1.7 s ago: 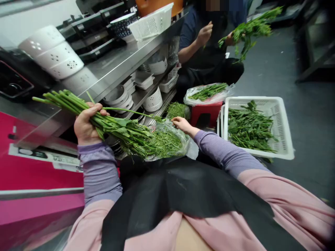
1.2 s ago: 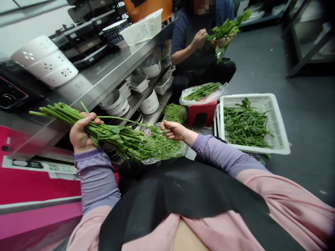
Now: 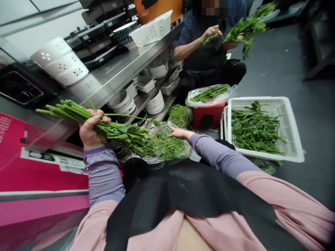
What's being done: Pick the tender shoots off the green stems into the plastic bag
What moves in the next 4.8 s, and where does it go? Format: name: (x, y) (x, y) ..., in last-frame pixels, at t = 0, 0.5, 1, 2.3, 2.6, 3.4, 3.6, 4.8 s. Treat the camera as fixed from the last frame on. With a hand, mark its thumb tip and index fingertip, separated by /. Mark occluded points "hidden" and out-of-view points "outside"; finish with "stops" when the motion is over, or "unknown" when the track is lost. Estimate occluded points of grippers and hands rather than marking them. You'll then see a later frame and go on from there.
bunch of leafy green stems: (109, 129) (115, 130) (123, 133) (130, 139) (135, 138) (143, 139) (143, 140) hidden
left hand: (100, 118)/(94, 116) (109, 119)/(103, 117) (121, 121)/(116, 118) (129, 128)/(127, 123) (133, 127)/(132, 121) (144, 125)/(143, 120) (144, 123)/(141, 121) unknown
right hand: (167, 134)/(165, 128) (160, 130)/(159, 132) (160, 119)/(161, 121) (163, 136)/(164, 133) (142, 133)/(144, 133) (146, 132)/(148, 131) (149, 128)/(149, 130) unknown

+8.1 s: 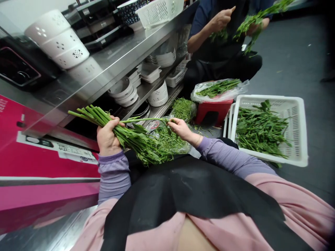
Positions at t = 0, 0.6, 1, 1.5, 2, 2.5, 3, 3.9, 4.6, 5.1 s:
bunch of leafy green stems: (126, 135) (119, 132) (119, 132) (116, 132) (114, 132) (121, 134) (121, 133) (128, 134) stops
left hand: (119, 120)/(114, 119) (111, 117)/(104, 115) (110, 118)/(103, 116) (108, 118)/(101, 115) (106, 119)/(98, 118) (113, 121)/(106, 120) (110, 120)/(104, 120) (119, 119)/(114, 118) (122, 118)/(117, 117) (123, 117)/(118, 116)
right hand: (167, 124)/(168, 127) (170, 127)/(167, 129) (171, 135)/(168, 137) (167, 136)/(164, 134) (168, 134)/(167, 135) (177, 116)/(178, 118) (170, 122)/(169, 122) (165, 117)/(165, 114) (167, 115)/(169, 113) (172, 118)/(174, 119)

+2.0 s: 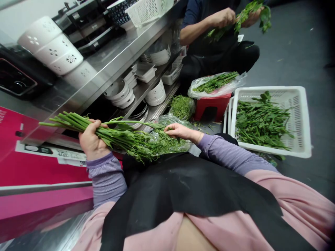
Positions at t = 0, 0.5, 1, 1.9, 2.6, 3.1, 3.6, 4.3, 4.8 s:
bunch of leafy green stems: (110, 135) (117, 137) (116, 136) (123, 137) (126, 137) (126, 136) (125, 136) (142, 135) (140, 136)
left hand: (101, 123)/(93, 123) (108, 124)/(101, 124) (105, 123)/(99, 124) (113, 122)/(108, 121) (116, 121)/(111, 120) (117, 120)/(113, 120) (122, 121)/(118, 119) (143, 127)/(139, 125) (140, 128)/(136, 125)
right hand: (165, 134)/(164, 134) (172, 115)/(174, 117) (168, 120)/(167, 121) (161, 117)/(161, 114) (163, 115)/(165, 112) (168, 117)/(171, 118) unknown

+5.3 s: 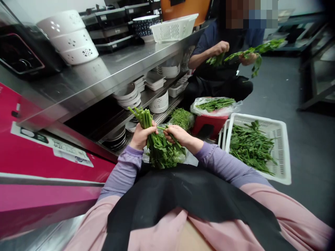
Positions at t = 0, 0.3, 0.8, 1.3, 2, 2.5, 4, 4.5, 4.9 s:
bunch of leafy green stems: (155, 139) (157, 138) (160, 139) (154, 137) (150, 138) (153, 135) (123, 123) (125, 124) (129, 125)
left hand: (158, 128)/(154, 126) (161, 127)/(158, 126) (161, 124)/(161, 125) (157, 124)/(155, 123) (151, 124)/(149, 121) (160, 120)/(157, 118) (109, 105)/(106, 104) (109, 102)/(107, 106) unknown
right hand: (164, 132)/(168, 134) (163, 134)/(166, 136) (166, 129)/(168, 131) (157, 127)/(160, 128) (155, 132)/(155, 133) (161, 129)/(163, 131) (186, 120)/(186, 123) (169, 126)/(168, 124) (171, 133)/(166, 134)

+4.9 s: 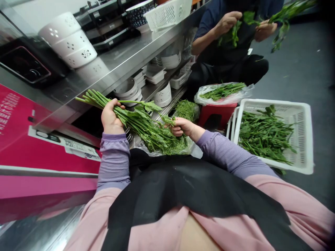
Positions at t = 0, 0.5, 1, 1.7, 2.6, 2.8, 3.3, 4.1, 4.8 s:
bunch of leafy green stems: (128, 121) (132, 122) (126, 122) (144, 128) (157, 127) (152, 128) (152, 133) (157, 129) (137, 132)
right hand: (170, 126)/(166, 128) (171, 120)/(172, 123) (171, 120)/(171, 116) (173, 117)/(173, 121) (217, 108)/(214, 110) (256, 119)/(272, 118) (156, 118)/(153, 118) (158, 129)/(157, 127) (183, 86)/(183, 90)

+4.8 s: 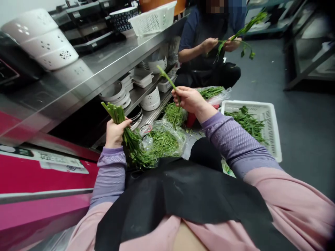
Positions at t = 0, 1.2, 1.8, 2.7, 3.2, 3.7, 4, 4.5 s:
bunch of leafy green stems: (127, 137) (111, 126) (114, 123) (122, 126) (135, 133) (140, 135) (139, 136) (130, 136)
left hand: (131, 120)/(128, 119) (104, 110)/(99, 109) (100, 107)/(97, 105) (112, 106)/(108, 106) (132, 114)/(129, 114) (142, 117)/(140, 117) (141, 118)/(137, 118) (128, 119)/(125, 118)
right hand: (171, 89)/(172, 93) (170, 120)/(169, 121) (156, 124)/(152, 131) (150, 129)/(150, 130) (171, 117)/(171, 121) (151, 123)/(154, 127) (161, 111)/(160, 114) (161, 131)/(163, 128)

